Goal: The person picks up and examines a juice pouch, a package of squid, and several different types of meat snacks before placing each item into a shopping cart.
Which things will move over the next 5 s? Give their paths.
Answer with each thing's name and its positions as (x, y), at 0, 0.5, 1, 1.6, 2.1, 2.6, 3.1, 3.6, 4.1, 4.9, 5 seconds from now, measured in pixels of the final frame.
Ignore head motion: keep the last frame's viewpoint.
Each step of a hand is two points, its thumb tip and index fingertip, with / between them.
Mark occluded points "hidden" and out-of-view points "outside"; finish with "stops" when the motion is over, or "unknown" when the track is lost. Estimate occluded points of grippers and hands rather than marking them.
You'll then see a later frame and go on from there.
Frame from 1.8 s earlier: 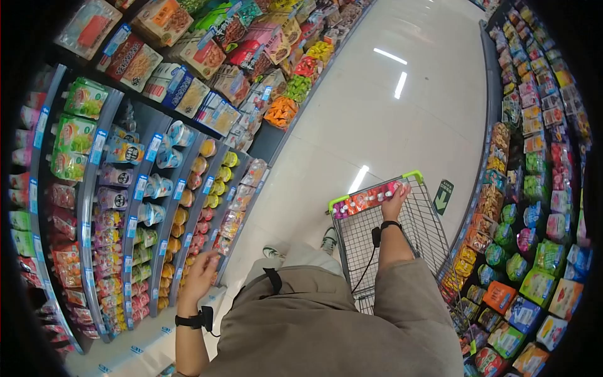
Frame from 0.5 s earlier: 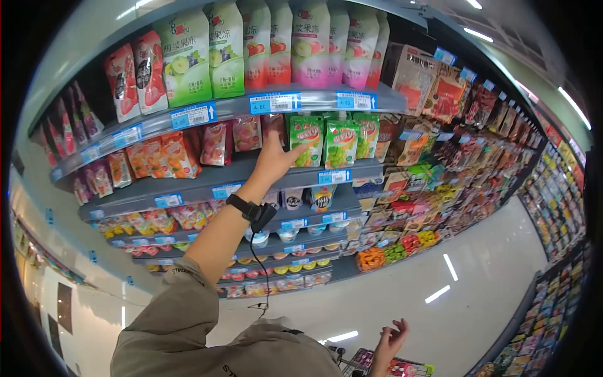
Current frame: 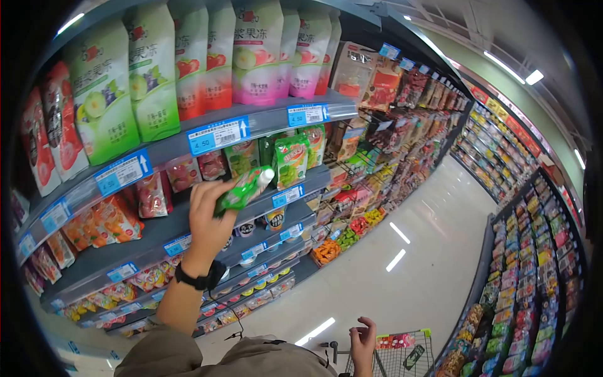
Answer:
green grape juice pouch: (242, 190) (276, 281) (239, 291) (282, 300) (335, 319) (365, 327) (405, 333) (412, 334) (416, 333) (413, 335) (412, 336)
left hand: (233, 203)/(227, 181) (255, 271)/(274, 264) (234, 282)/(264, 293) (261, 289)/(279, 285) (337, 327)/(333, 304) (378, 312)/(376, 309) (419, 322)/(415, 322) (422, 330)/(417, 324) (426, 328)/(421, 323) (418, 333)/(413, 329) (419, 333)/(414, 330)
right hand: (353, 330)/(362, 319) (283, 332)/(293, 295) (270, 337)/(264, 316) (279, 337)/(289, 304) (330, 335)/(339, 318) (369, 343)/(371, 326) (405, 343)/(403, 329) (414, 342)/(410, 332) (416, 338)/(412, 329) (410, 345)/(411, 332) (410, 344)/(410, 332)

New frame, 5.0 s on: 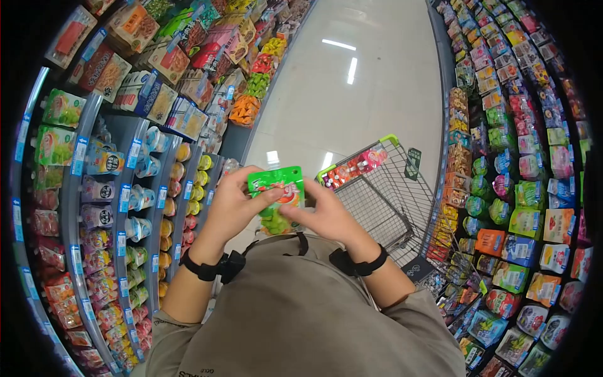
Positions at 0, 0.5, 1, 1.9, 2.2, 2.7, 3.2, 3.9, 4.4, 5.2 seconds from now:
green grape juice pouch: (277, 198) (316, 206) (384, 193) hidden hidden hidden hidden hidden hidden hidden
green grape juice pouch: (56, 146) (56, 146) (56, 146) (56, 146) (56, 146) (56, 146) (52, 147) (50, 158) (74, 237) (148, 236)
green grape juice pouch: hidden hidden hidden hidden hidden hidden hidden (36, 160) (50, 228) (157, 251)
left hand: (281, 190)/(274, 185) (321, 209)/(319, 199) (217, 199)/(218, 199) (163, 269)/(166, 270) (146, 271)/(148, 268) (52, 174)/(41, 182) (51, 163)/(41, 167) (49, 183)/(41, 185) (75, 246)/(52, 250) (129, 231)/(143, 217)
right hand: (282, 212)/(286, 184) (325, 214)/(329, 195) (391, 191)/(390, 192) (374, 171)/(371, 170) (328, 158)/(323, 157) (318, 135)/(318, 131) (353, 186)/(365, 176) (316, 196)/(319, 189) (186, 262)/(180, 211) (166, 267)/(163, 243)

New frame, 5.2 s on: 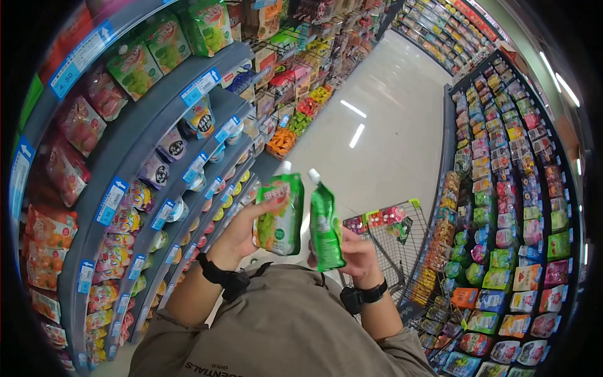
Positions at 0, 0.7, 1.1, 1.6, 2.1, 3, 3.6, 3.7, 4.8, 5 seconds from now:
green grape juice pouch: (280, 213) (313, 177) (351, 180) (371, 189) (377, 198) (357, 189) (334, 196) (337, 194) (374, 208) (368, 206)
green grape juice pouch: (326, 225) (406, 191) (438, 187) (459, 197) (431, 211) (402, 244) (393, 233) (396, 230) hidden hidden
left hand: (274, 198)/(286, 192) (301, 160)/(320, 164) (340, 158)/(372, 172) (364, 162)/(390, 177) (381, 186)/(374, 178) (366, 175)/(351, 170) (335, 180)/(318, 180) (338, 177)/(322, 177) (373, 200)/(363, 199) (373, 203)/(363, 196)
right hand: (343, 240)/(316, 222) (405, 188)/(389, 185) (432, 183)/(418, 193) (446, 194)/(438, 212) (422, 213)/(411, 198) (395, 246)/(398, 246) (389, 237)/(392, 236) (390, 232)/(393, 230) (391, 205)/(381, 201) (384, 202)/(380, 190)

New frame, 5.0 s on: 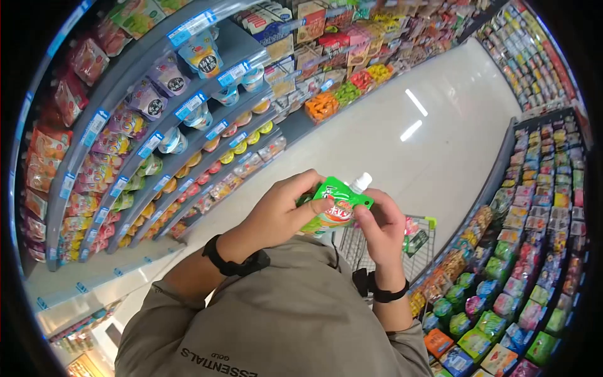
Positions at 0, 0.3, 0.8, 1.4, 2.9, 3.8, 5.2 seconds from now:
green grape juice pouch: (403, 241) (403, 241) (403, 241) (403, 241) (403, 241) (403, 241) (391, 233)
green grape juice pouch: (332, 206) (308, 198) (295, 209) (305, 207) (372, 224) (391, 242) (388, 236)
left hand: (333, 205)/(330, 190) (305, 194)/(308, 177) (292, 163)/(311, 173) (298, 183)/(317, 190) (358, 240)/(370, 209) (215, 233)/(211, 237) (257, 201)/(255, 202)
right hand: (356, 211)/(359, 193) (336, 193)/(336, 180) (328, 192)/(328, 168) (337, 189)/(339, 170) (379, 235)/(381, 214) (387, 242)/(389, 245) (386, 240)/(398, 239)

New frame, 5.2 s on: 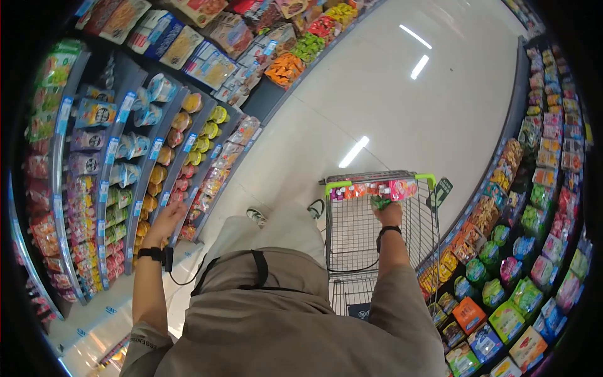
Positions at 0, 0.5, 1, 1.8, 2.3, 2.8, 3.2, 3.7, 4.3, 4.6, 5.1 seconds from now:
green grape juice pouch: (382, 200) (369, 209) (352, 195) (354, 186) (362, 179) stops
green grape juice pouch: (379, 204) (364, 216) (345, 202) (346, 190) (343, 188) hidden hidden hidden hidden hidden hidden
green grape juice pouch: (382, 202) (368, 212) (349, 198) (349, 188) (349, 186) hidden hidden hidden hidden hidden hidden
green grape juice pouch: (58, 62) (58, 62) (58, 62) (58, 62) (58, 62) (58, 62) (58, 62) (58, 63) (35, 217) (60, 251) (65, 231)
left hand: (184, 211)/(186, 211) (185, 227)/(188, 226) (185, 223)/(188, 223) (190, 233)/(194, 234) (190, 233)/(193, 233) (115, 221)/(111, 215) (25, 173)/(21, 166) unknown
right hand: (377, 209)/(394, 205) (370, 222)/(379, 217) (354, 204)/(365, 198) (359, 186)/(386, 193) (344, 190)/(341, 188) (325, 212)/(330, 212) (324, 196)/(336, 186) (245, 268)/(246, 265) (53, 290)/(41, 263) (55, 278)/(50, 252) (48, 246)/(49, 232)

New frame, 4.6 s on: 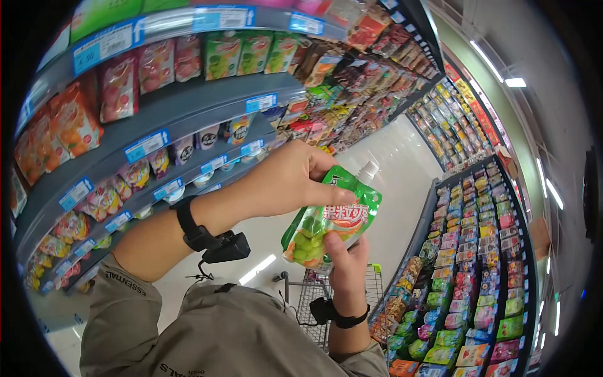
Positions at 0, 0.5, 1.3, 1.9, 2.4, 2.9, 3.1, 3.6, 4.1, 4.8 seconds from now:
green grape juice pouch: (332, 219) (328, 208) (359, 243) (376, 260) (374, 286) (366, 284) (349, 272) (339, 270) (342, 270) (350, 270)
wire shopping cart with green corners: (334, 306) (334, 306) (334, 306) (334, 306) (334, 306) (334, 306) (334, 306) (334, 306) (334, 306) (363, 288)
left hand: (349, 200)/(346, 193) (320, 233)/(326, 187) (351, 245)/(361, 226) (360, 243)/(360, 233) (367, 276)/(376, 261) (343, 250)/(339, 245) (337, 250)/(332, 248) (329, 251)/(323, 253) (331, 252)/(326, 253) (337, 212)/(329, 209)
right hand: (326, 237)/(332, 210) (348, 207)/(329, 195) (374, 249)/(362, 235) (375, 264)/(381, 257) (387, 288)/(376, 282) (369, 288)/(367, 288) (352, 272)/(348, 273) (345, 267)/(339, 270) (343, 272)/(337, 278) (338, 284)/(342, 276)

